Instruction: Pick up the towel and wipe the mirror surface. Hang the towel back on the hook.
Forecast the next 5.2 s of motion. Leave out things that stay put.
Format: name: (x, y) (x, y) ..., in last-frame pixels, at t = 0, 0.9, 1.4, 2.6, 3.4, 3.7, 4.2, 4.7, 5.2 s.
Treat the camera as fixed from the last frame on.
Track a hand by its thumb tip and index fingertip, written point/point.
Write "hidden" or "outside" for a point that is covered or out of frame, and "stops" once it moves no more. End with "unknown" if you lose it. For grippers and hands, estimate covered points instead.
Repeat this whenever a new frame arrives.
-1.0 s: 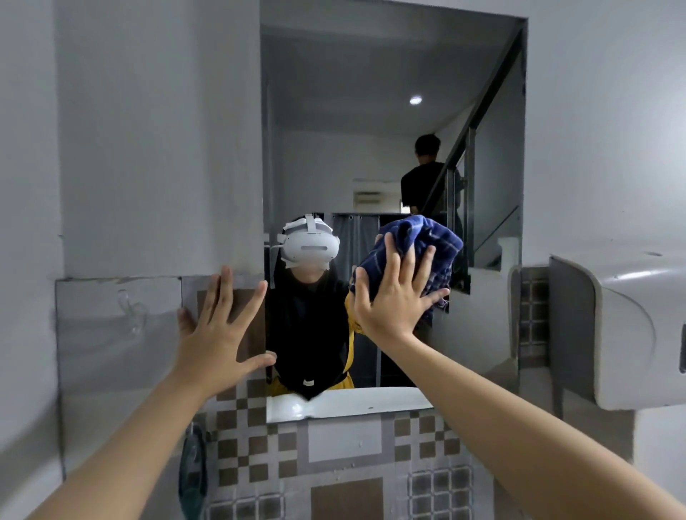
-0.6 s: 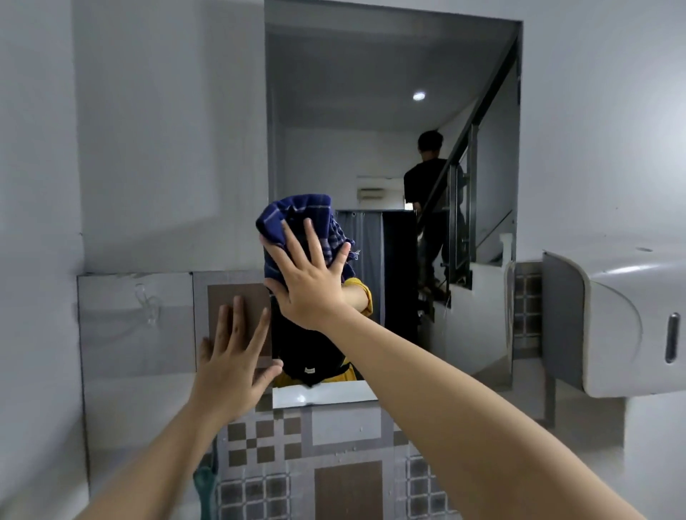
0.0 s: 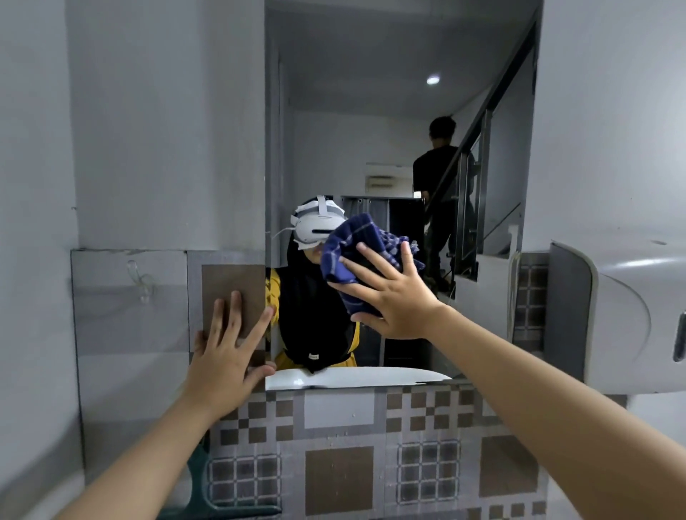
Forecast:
blue plaid towel: (364, 261) (441, 309) (339, 297) (494, 326) (374, 356) (305, 365) (216, 383) (156, 400) (108, 403)
left hand: (278, 364)/(266, 307) (275, 367)/(265, 305) (261, 392)/(257, 326) (274, 389)/(264, 332) (265, 386)/(262, 329) (243, 379)/(252, 325) (190, 369)/(211, 355) (142, 364)/(160, 340) (82, 325)/(115, 326)
right hand: (353, 312)/(335, 275) (396, 308)/(433, 285) (286, 306)/(318, 273) (459, 355)/(473, 318) (330, 375)/(355, 346) (260, 396)/(280, 360) (206, 393)/(216, 364) (195, 357)/(182, 339) (133, 347)/(130, 336)

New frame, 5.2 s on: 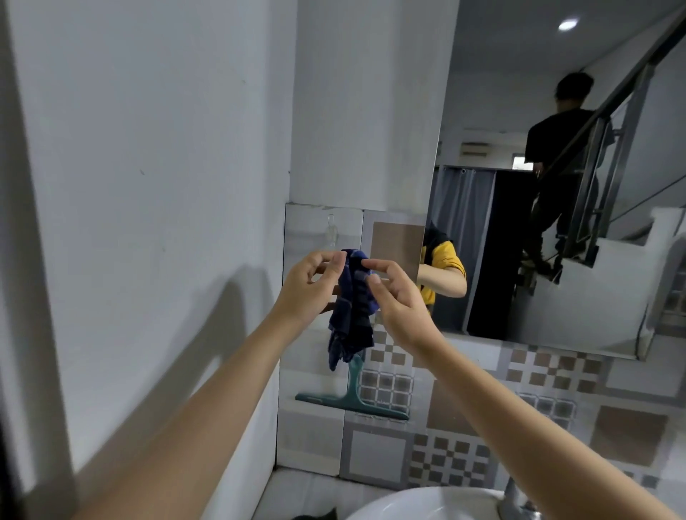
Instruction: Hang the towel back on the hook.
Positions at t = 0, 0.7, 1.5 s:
blue plaid towel: (352, 306) (333, 248) (333, 263)
left hand: (344, 254)/(350, 258) (313, 217)/(315, 204) (314, 244)/(313, 227)
right hand: (367, 273)/(360, 266) (342, 208)/(335, 201) (349, 227)/(346, 212)

